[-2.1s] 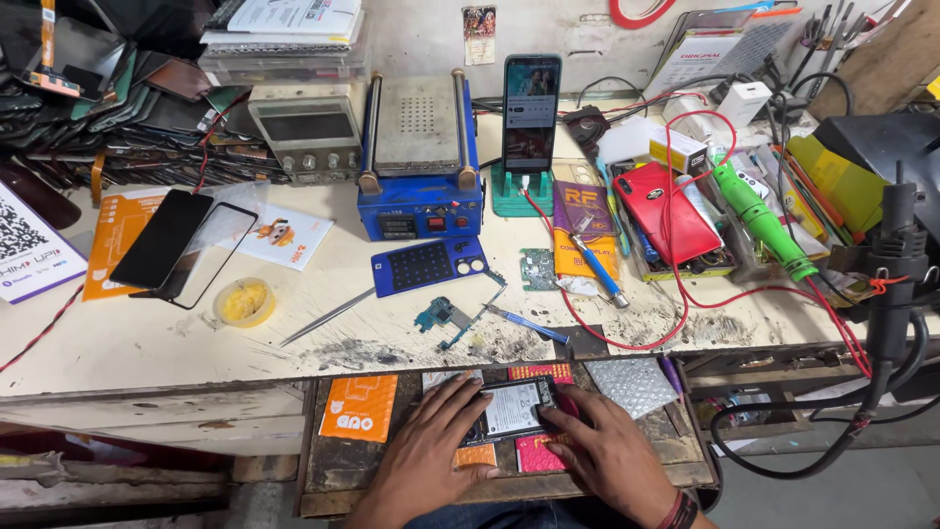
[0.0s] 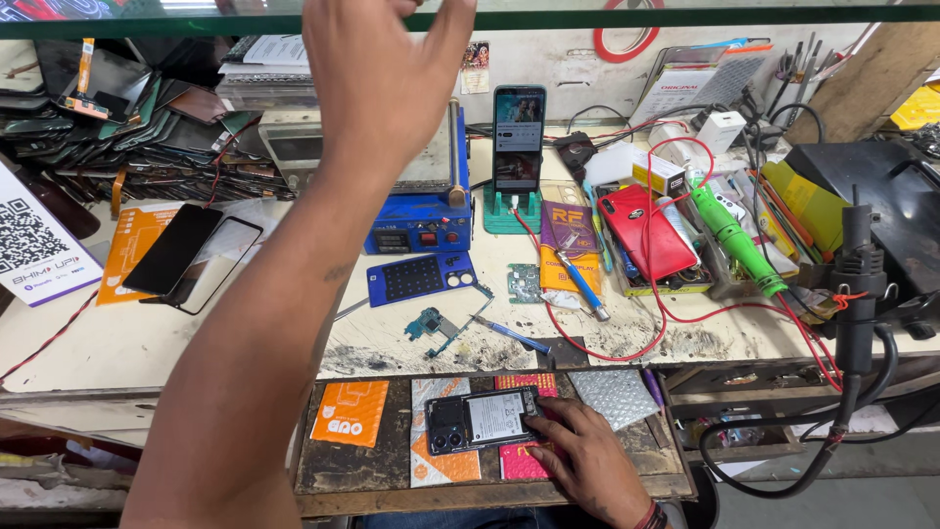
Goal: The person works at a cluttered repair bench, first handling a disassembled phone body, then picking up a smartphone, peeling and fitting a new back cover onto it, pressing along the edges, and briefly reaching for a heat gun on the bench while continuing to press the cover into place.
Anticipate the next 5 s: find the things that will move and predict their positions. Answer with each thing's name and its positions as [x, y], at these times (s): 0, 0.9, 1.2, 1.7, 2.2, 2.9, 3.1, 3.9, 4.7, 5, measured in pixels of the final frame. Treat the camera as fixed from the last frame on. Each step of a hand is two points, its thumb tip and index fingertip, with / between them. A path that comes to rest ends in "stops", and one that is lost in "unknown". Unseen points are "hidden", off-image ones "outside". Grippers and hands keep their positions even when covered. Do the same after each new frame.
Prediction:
mint green smartphone: hidden [425, 109] [425, 109] [449, 218] [418, 307] [412, 313] stops
tan phone case with cartoon stickers: hidden [425, 112] [425, 112] [449, 220] [418, 307] [412, 314] stops

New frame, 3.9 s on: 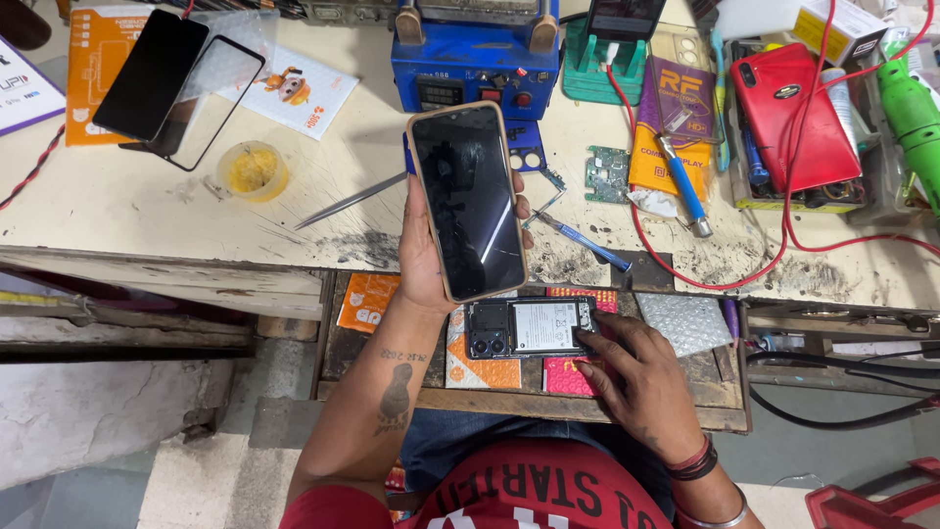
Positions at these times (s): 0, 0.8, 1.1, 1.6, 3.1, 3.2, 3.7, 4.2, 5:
mint green smartphone: [467, 201] [464, 200] [464, 201] [458, 200] [400, 203] [401, 202] [401, 198] [428, 193] [405, 211]
tan phone case with cartoon stickers: [467, 201] [464, 200] [464, 201] [458, 200] [400, 203] [400, 202] [401, 198] [428, 193] [405, 211]
left hand: [407, 173]/[501, 157] [404, 179]/[498, 165] [406, 183]/[500, 169] [397, 179]/[489, 165] [335, 188]/[413, 159] [334, 189]/[412, 158] [336, 188]/[410, 147] [360, 181]/[427, 129] [401, 196]/[466, 170]

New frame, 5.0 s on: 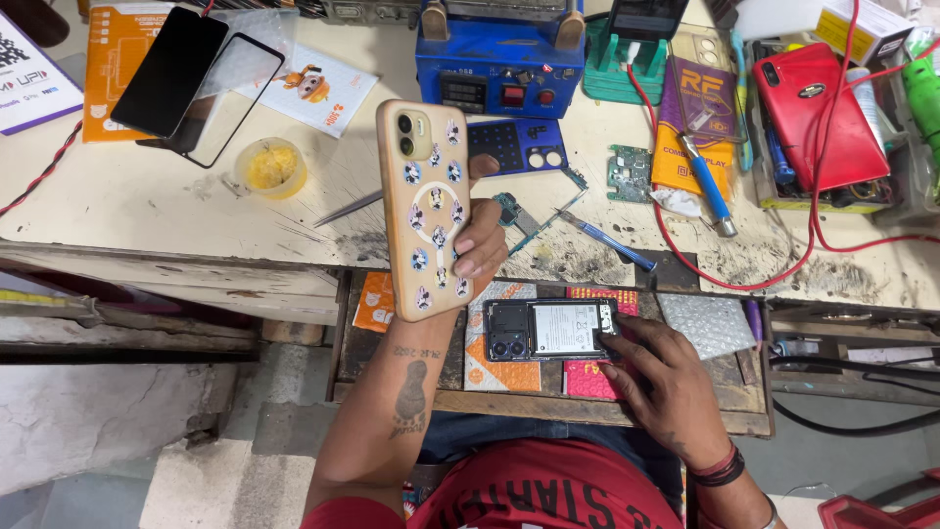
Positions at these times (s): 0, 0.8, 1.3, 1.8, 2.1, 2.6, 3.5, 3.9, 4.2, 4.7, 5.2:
disassembled phone with exposed battery: [549, 329] [549, 329] [549, 329] [549, 329] [553, 333] [558, 338] [746, 185] [722, 108] stops
mint green smartphone: [427, 209] [489, 189] [502, 192] [558, 250] [588, 285] [511, 256] [501, 246] [539, 267] [558, 282] [583, 304] [598, 322]
tan phone case with cartoon stickers: [427, 209] [489, 189] [502, 192] [558, 250] [588, 285] [511, 256] [501, 246] [539, 267] [558, 282] [583, 304] [598, 322]
left hand: [425, 193]/[491, 168] [436, 167]/[463, 132] [443, 175]/[476, 155] [508, 215]/[537, 236] [556, 239]/[563, 208] [463, 192]/[478, 175] [437, 195]/[459, 179] [495, 213]/[501, 191] [519, 227]/[526, 204] [552, 242]/[565, 233] [564, 253]/[580, 259]
right hand: [606, 371]/[608, 337] [605, 370]/[607, 336] [608, 372]/[609, 338] [620, 367]/[627, 319] [591, 336]/[598, 292] [580, 366]/[573, 308] [769, 249]/[784, 229] [718, 151]/[733, 111] [667, 264]/[686, 208] [574, 353]/[585, 313] [589, 372]/[599, 326]

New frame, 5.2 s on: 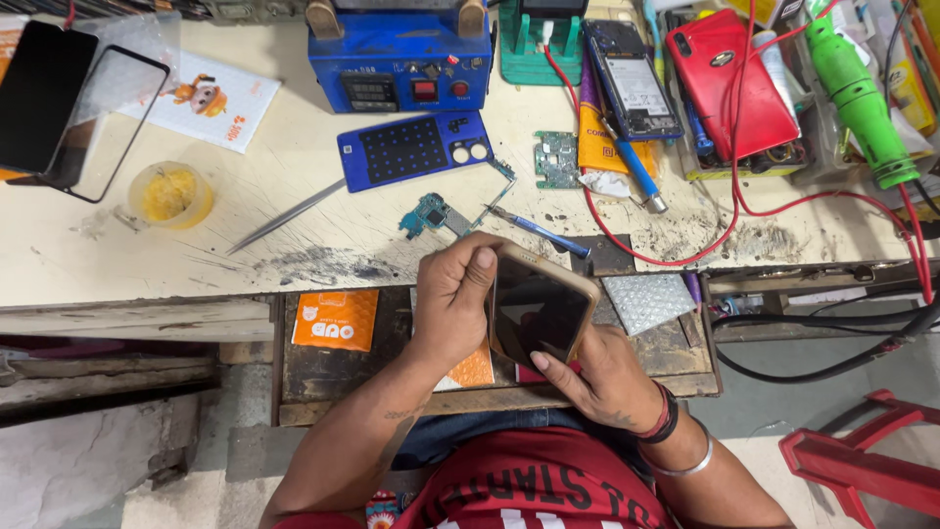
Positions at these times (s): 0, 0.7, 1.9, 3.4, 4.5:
mint green smartphone: [539, 310] [555, 312] [577, 304] [538, 324] [573, 296]
tan phone case with cartoon stickers: [539, 310] [555, 312] [577, 304] [538, 324] [573, 296]
left hand: [495, 248]/[515, 250] [511, 244]/[528, 241] [538, 256]/[541, 226] [506, 289]/[589, 296] [566, 310]/[598, 296]
right hand: [538, 359]/[542, 313] [558, 354]/[548, 299] [597, 326]/[586, 266] [588, 294]/[600, 236] [610, 269]/[615, 234]

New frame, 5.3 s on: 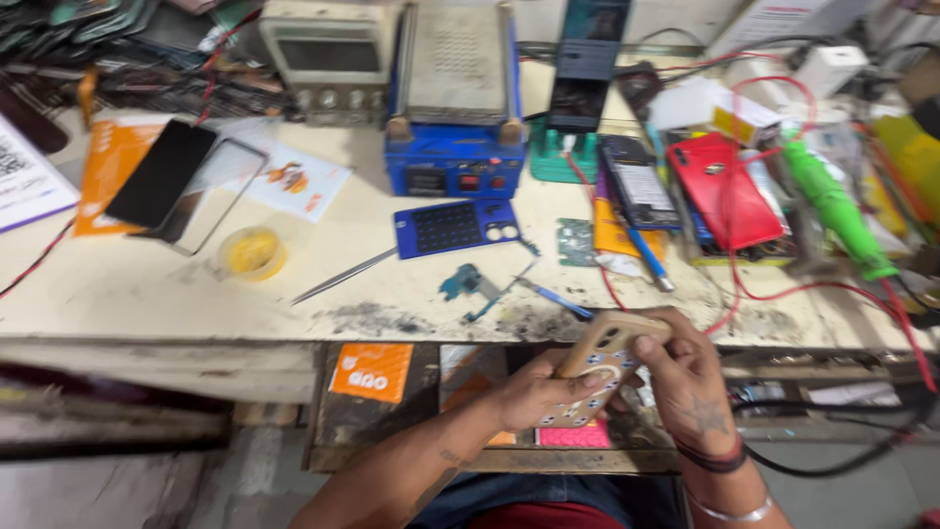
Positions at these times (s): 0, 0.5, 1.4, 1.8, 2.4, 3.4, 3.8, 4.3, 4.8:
mint green smartphone: [599, 367] [607, 372] [603, 379] [604, 380] [606, 379] [622, 389] [631, 403] [633, 411] [634, 417]
tan phone case with cartoon stickers: [599, 367] [607, 372] [604, 380] [605, 382] [607, 381] [624, 392] [633, 407] [635, 416] [637, 422]
left hand: [596, 380]/[620, 376] [598, 388]/[622, 369] [608, 412]/[629, 404] [609, 414]/[622, 408] [613, 412]/[627, 401] [631, 425]/[652, 384] [632, 435]/[658, 391] [631, 441]/[650, 394] [635, 448]/[652, 395]
right hand: [641, 340]/[632, 326] [638, 347]/[644, 322] [603, 388]/[609, 348] [603, 384]/[613, 341] [606, 389]/[618, 337] [644, 401]/[684, 362] [647, 419]/[695, 385] [654, 422]/[694, 395] [641, 433]/[689, 400]

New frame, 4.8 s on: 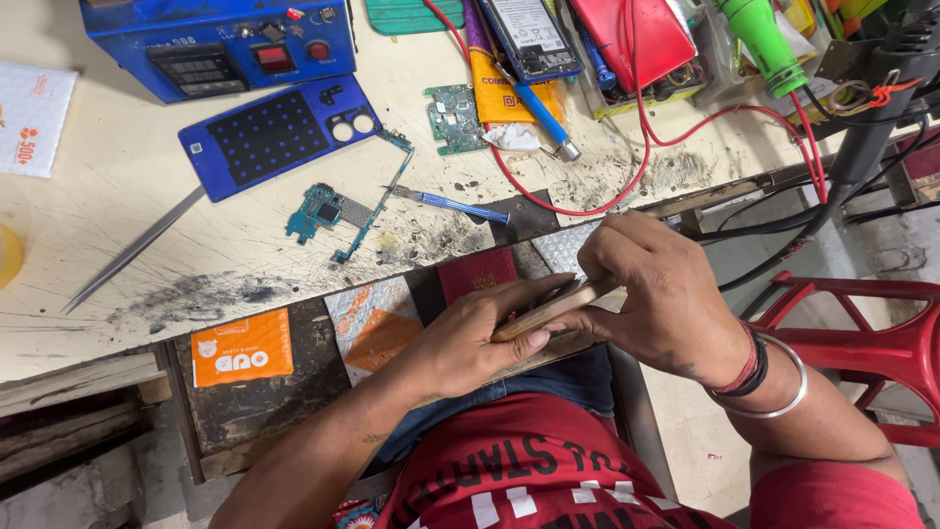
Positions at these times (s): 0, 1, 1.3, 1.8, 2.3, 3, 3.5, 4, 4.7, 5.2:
mint green smartphone: [549, 306] [553, 306] [555, 308] [551, 313] [551, 317] [543, 293] [524, 263] [376, 230] [476, 292] [495, 296]
tan phone case with cartoon stickers: [554, 310] [557, 311] [559, 313] [556, 322] [557, 326] [562, 316] [553, 356] [535, 366] [357, 239] [53, 148]
left hand: [555, 339]/[565, 274] [557, 338]/[564, 277] [558, 341]/[565, 280] [559, 352]/[566, 284] [559, 355]/[566, 283] [531, 325]/[564, 271] [488, 321]/[530, 240] [303, 257]/[421, 193] [457, 250]/[498, 247] [499, 247]/[532, 247]
right hand: [559, 321]/[603, 277] [569, 318]/[601, 279] [573, 317]/[606, 282] [573, 322]/[602, 293] [586, 323]/[605, 301] [581, 320]/[578, 294] [595, 397]/[606, 387] [582, 420]/[593, 425] [464, 290]/[477, 263] [170, 212]/[81, 181]

